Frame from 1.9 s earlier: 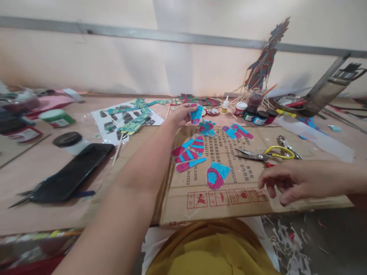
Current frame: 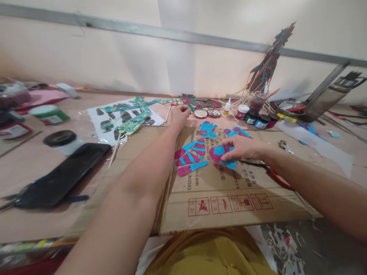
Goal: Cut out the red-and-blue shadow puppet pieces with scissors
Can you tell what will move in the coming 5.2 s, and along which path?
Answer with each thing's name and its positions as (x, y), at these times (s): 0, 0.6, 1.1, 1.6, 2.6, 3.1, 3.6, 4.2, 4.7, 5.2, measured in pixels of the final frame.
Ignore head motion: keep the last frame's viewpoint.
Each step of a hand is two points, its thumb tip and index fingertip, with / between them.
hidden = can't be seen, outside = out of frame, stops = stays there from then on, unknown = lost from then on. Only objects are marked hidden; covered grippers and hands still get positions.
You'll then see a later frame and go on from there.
red-and-blue two-limb puppet sheet: (237, 133) (238, 134) (242, 125) (230, 104) (220, 92) (221, 93) (228, 113) (228, 135) stops
black smartphone: (66, 174) (66, 174) (66, 174) (66, 174) (66, 174) (66, 174) (66, 174) (66, 174) (82, 163) (86, 154)
left hand: (189, 112)/(191, 113) (189, 113)/(190, 113) (220, 103)/(217, 106) (225, 103)/(218, 103) (213, 93)/(209, 91) (214, 94)/(210, 91) (225, 112)/(218, 112) (198, 128)/(187, 133) (102, 165)/(75, 168) (110, 162)/(94, 159)
right hand: (218, 163)/(217, 157) (235, 134)/(235, 127) (240, 125)/(244, 120) (259, 123)/(263, 120) (272, 145)/(269, 146) (262, 144)/(269, 146) (288, 189)/(280, 181) (220, 197)/(217, 201) (216, 190)/(214, 194) (216, 190)/(215, 196)

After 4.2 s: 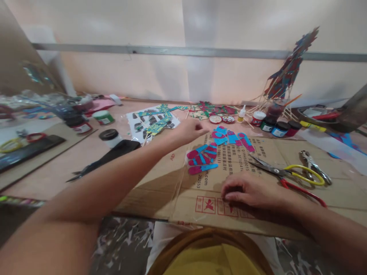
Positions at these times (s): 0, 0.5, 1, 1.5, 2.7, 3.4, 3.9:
black smartphone: (118, 152) (120, 154) (124, 148) (171, 123) (181, 125) stops
left hand: (211, 132)/(201, 136) (132, 158)/(115, 158) (138, 156)/(128, 153) (178, 128)/(166, 121) (185, 120)/(178, 120) (227, 131)/(222, 130) (212, 132)/(208, 134)
right hand: (227, 200)/(224, 204) (224, 193)/(222, 198) (224, 193)/(222, 199) (223, 193)/(222, 199) (223, 192)/(219, 196) (235, 179)/(230, 182) (290, 188)/(284, 177)

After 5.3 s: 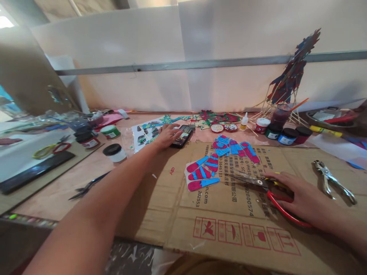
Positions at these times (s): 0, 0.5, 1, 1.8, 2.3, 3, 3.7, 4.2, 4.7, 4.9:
left hand: (180, 132)/(183, 134) (170, 120)/(176, 123) unknown

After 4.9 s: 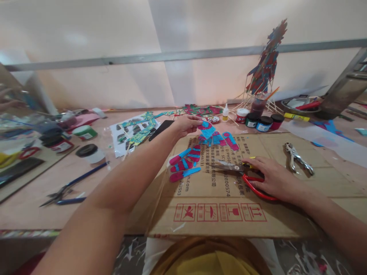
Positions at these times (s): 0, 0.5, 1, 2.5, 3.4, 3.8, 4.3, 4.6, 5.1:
red-and-blue two-limb puppet sheet: (226, 141) (226, 141) (226, 141) (226, 141) (232, 138) (221, 126) (180, 92) (190, 100) (199, 103)
scissors with red and yellow handles: (243, 170) (244, 170) (243, 169) (251, 135) (239, 124) (240, 113) (224, 129) (219, 130) (219, 128)
left hand: (205, 124)/(201, 121) (194, 148)/(189, 144) (211, 138)/(204, 130) (200, 129)/(196, 130) (211, 124)/(210, 124) (217, 128)/(213, 126) (178, 99)/(173, 97) (188, 103)/(184, 101) (196, 108)/(193, 104)
right hand: (249, 178)/(240, 164) (248, 179)/(240, 164) (248, 180)/(241, 163) (243, 137)/(239, 127) (228, 132)/(230, 120) (229, 117)/(233, 112) (217, 133)/(215, 129) (212, 136)/(210, 136) (211, 134)/(223, 142)

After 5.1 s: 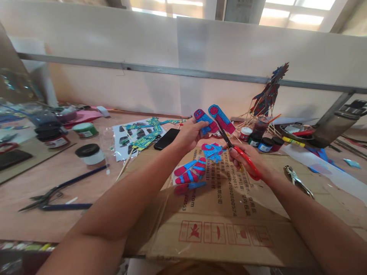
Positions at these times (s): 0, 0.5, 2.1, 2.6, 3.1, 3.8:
red-and-blue two-limb puppet sheet: (213, 120) (215, 122) (214, 124) (214, 125) (214, 128) (209, 129)
left hand: (211, 124)/(208, 120) (213, 124)/(210, 121) (211, 126)/(209, 123) (212, 129)/(212, 124) (212, 132)/(211, 131) (208, 127)/(205, 126)

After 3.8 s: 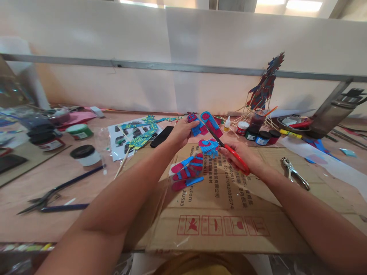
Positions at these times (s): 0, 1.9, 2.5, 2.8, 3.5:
left hand: (203, 122)/(200, 121) (208, 124)/(206, 124) stops

